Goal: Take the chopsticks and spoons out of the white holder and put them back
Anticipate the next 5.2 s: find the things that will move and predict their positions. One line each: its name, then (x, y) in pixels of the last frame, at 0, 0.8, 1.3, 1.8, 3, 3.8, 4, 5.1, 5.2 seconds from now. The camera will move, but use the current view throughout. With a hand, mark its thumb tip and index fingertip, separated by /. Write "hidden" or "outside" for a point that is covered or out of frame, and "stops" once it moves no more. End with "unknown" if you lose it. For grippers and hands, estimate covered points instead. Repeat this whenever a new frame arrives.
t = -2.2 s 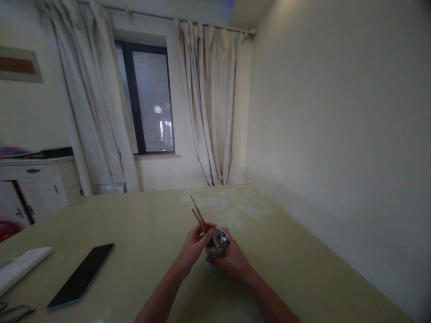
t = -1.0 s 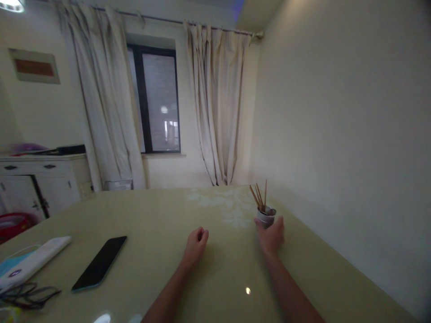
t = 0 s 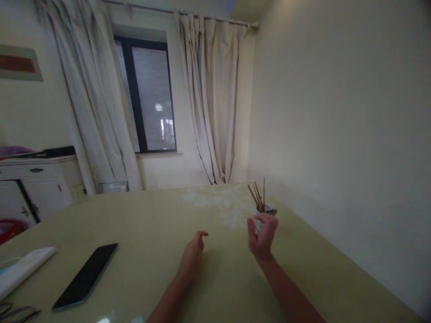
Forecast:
white utensil holder: (264, 222) (236, 231) (217, 249) (216, 247) (214, 252) stops
bunch of wooden chopsticks: (259, 198) (228, 208) (209, 223) (172, 219) (178, 241) stops
metal spoon: hidden hidden hidden hidden (221, 244) (210, 216) (205, 214) (175, 233) (176, 230)
metal spoon: hidden hidden hidden hidden hidden (227, 245) (227, 245) (230, 216) (225, 212)
white ceramic soup spoon: hidden (239, 219) (221, 234) (218, 234) (215, 238) stops
left hand: (201, 241)/(208, 237) (221, 230)/(210, 212) (210, 197)/(211, 209) (179, 195)/(179, 199) (187, 240)/(188, 232) (193, 231)/(203, 222) (195, 227)/(196, 218) (165, 231)/(169, 229) (170, 228)/(173, 220)
right hand: (251, 218)/(256, 217) (229, 229)/(240, 208) (209, 254)/(216, 221) (209, 253)/(216, 223) (207, 263)/(213, 226) (223, 203)/(220, 204) (213, 199)/(211, 202) (231, 197)/(230, 195) (229, 191)/(230, 193)

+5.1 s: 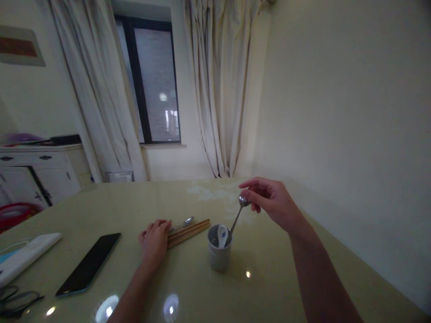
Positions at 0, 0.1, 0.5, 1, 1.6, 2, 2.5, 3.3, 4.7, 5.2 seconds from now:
white utensil holder: (220, 250) (220, 250) (220, 250) (220, 250) (220, 250) (220, 250) (220, 250) (213, 254) (210, 259) (210, 259)
wooden chopstick: hidden hidden hidden hidden hidden hidden hidden hidden (202, 229) (228, 221)
metal spoon: (238, 214) (233, 209) (215, 214) (198, 207) (175, 228) (175, 232) stops
white ceramic soup spoon: (222, 236) (222, 236) (222, 236) (222, 236) (217, 236) (226, 207) (174, 213) (167, 224) (163, 226) (163, 226)
left hand: (168, 224)/(172, 221) (173, 221)/(177, 213) (199, 233)/(200, 219) (178, 223)/(185, 217) (160, 228)/(164, 229) (172, 221)/(175, 213) (165, 224)/(172, 220) (171, 229)/(175, 225) (195, 233)/(198, 234) (200, 237)/(204, 232)
right hand: (240, 193)/(238, 191) (238, 187)/(238, 189) (218, 190)/(220, 194) (210, 199)/(210, 198) (220, 229)/(217, 226) (228, 202)/(225, 203) (207, 214)/(209, 207) (221, 232)/(213, 233) (220, 230)/(215, 233) (243, 212)/(238, 216)

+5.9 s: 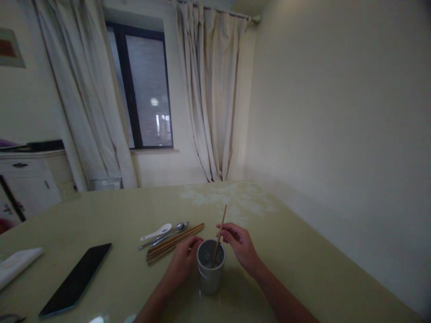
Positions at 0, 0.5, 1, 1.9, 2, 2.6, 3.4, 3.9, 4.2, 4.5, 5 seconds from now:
wooden chopstick: (220, 234) (211, 236) stops
wooden chopstick: hidden (184, 241) (209, 237) (221, 234) (219, 233) (217, 236) stops
wooden chopstick: hidden hidden hidden (183, 242) (186, 234) (221, 229) (227, 232) (222, 232) stops
wooden chopstick: hidden hidden hidden hidden hidden hidden (180, 240) (198, 235) (217, 233) (252, 215) (226, 235)
left hand: (201, 242)/(204, 246) (180, 242)/(182, 244) (205, 249)/(209, 247) (183, 240)/(184, 240) (184, 236)/(186, 237) (197, 239)/(204, 238) (175, 241)/(176, 243) (191, 238)/(193, 240) (197, 240)/(202, 240) (175, 239)/(178, 238) (181, 240)/(183, 243)
right hand: (220, 231)/(216, 228) (219, 231)/(216, 235) (214, 236)/(212, 236) (223, 228)/(220, 229) (222, 228)/(218, 232) (226, 222)/(224, 226) (230, 225)/(227, 228) (218, 233)/(217, 243) (224, 226)/(222, 230) (259, 208)/(257, 208) (230, 226)/(229, 221)

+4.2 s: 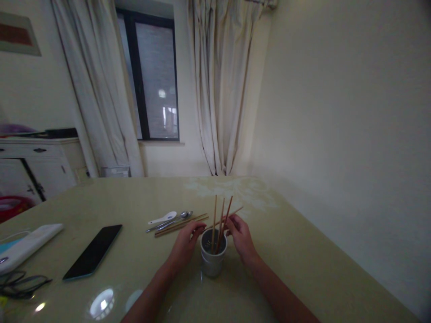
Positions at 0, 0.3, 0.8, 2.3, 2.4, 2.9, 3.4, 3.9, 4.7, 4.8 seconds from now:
wooden chopstick: (219, 223) (254, 209) (228, 225) (227, 226) (227, 226) (227, 226) (227, 226) hidden hidden hidden
wooden chopstick: hidden hidden (188, 228) (230, 224) (230, 225) (231, 225) hidden hidden hidden hidden
wooden chopstick: hidden hidden (185, 224) (189, 222) (199, 221) (231, 217) (247, 213) (232, 228) hidden hidden
metal spoon: (175, 222) (175, 222) (175, 222) (175, 222) (175, 222) (175, 222) (182, 225) (200, 221) (244, 214) (233, 220)
left hand: (200, 228)/(204, 228) (179, 226)/(182, 225) (184, 227)/(186, 230) (185, 225)/(188, 228) (193, 226)/(195, 227) (194, 223)/(199, 223) (175, 227)/(176, 227) (194, 225)/(196, 227) (168, 226)/(170, 220) (168, 226)/(170, 220)
right hand: (227, 217)/(224, 220) (262, 202)/(259, 202) (232, 216)/(232, 212) (236, 213)/(233, 221) (232, 214)/(229, 223) (236, 211)/(235, 212) (257, 205)/(256, 205) (229, 219)/(223, 227) (252, 206)/(249, 205) (241, 212)/(237, 212)

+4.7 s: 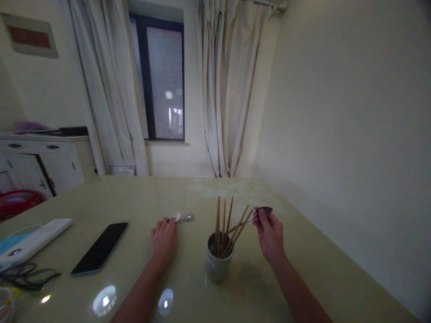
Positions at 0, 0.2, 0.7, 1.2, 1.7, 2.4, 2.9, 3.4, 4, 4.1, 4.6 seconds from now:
white utensil holder: (220, 258) (220, 258) (220, 258) (220, 258) (220, 258) (220, 258) (220, 258) (220, 258) (227, 260) (227, 260) (223, 247)
bunch of wooden chopsticks: (226, 231) (226, 231) (226, 231) (226, 231) (226, 231) (226, 231) (226, 231) (226, 231) (220, 234) (220, 233) (218, 217)
metal spoon: (182, 220) (182, 220) (184, 223) (216, 232) (259, 215) (236, 228) (219, 230) (219, 230) (221, 227) (220, 226) (222, 214)
metal spoon: (253, 218) (242, 224) (238, 230) (227, 233) (227, 233) (227, 233) (227, 233) (227, 233) (223, 233) (222, 232) (223, 220)
white ceramic soup spoon: (173, 217) (173, 217) (173, 217) (173, 217) (173, 216) (198, 220) (223, 224) (225, 223) (260, 220) (245, 228) (228, 234)
left hand: (172, 226)/(174, 220) (173, 226)/(175, 220) (176, 226)/(177, 227) (208, 234)/(212, 235) (174, 223)/(178, 215) unknown
right hand: (260, 210)/(256, 209) (247, 215)/(243, 215) (245, 218)/(241, 220) (228, 229)/(224, 226) (265, 208)/(262, 206) (243, 221)/(233, 227) (248, 226)/(227, 232) (239, 224)/(237, 226) (269, 210)/(267, 212) (256, 216)/(252, 217) (232, 233)/(237, 219)

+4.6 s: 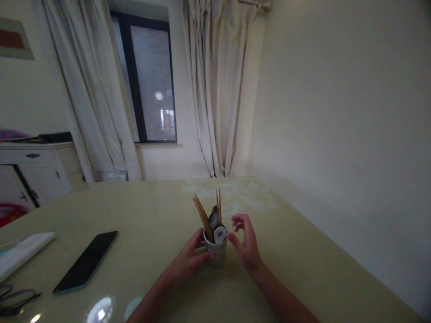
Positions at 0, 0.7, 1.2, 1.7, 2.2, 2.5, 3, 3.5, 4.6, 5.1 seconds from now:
white utensil holder: (215, 249) (261, 216) (261, 217) (261, 217) (261, 217) (261, 217) (261, 217) (261, 217) (208, 255) (207, 262)
bunch of wooden chopsticks: (209, 219) (263, 193) (263, 193) (263, 193) (263, 193) (263, 193) (263, 193) (263, 193) (200, 225) (201, 228)
metal spoon: (215, 214) (267, 197) (267, 195) (267, 195) (267, 195) (267, 195) (267, 195) (267, 195) (211, 221) (218, 229)
metal spoon: (213, 222) (264, 198) (265, 198) (265, 198) (265, 198) (265, 198) (265, 198) (265, 198) (208, 229) (210, 237)
white ceramic soup spoon: (220, 235) (264, 207) (266, 208) (266, 208) (266, 208) (266, 208) (266, 208) (266, 208) (210, 249) (209, 256)
left hand: (215, 256)/(215, 228) (201, 237)/(198, 249) (207, 248)/(198, 263) (233, 287)/(228, 289) (230, 281)/(224, 285) (229, 277)/(222, 286) (228, 276)/(221, 285) (208, 245)/(204, 257) (202, 225)/(205, 218) (208, 230)/(208, 229)
right hand: (226, 233)/(231, 219) (253, 210)/(263, 207) (233, 221)/(238, 211) (206, 260)/(211, 255) (204, 255)/(211, 254) (205, 253)/(211, 253) (206, 251)/(211, 255) (254, 209)/(261, 209) (198, 269)/(206, 231) (218, 230)/(213, 233)

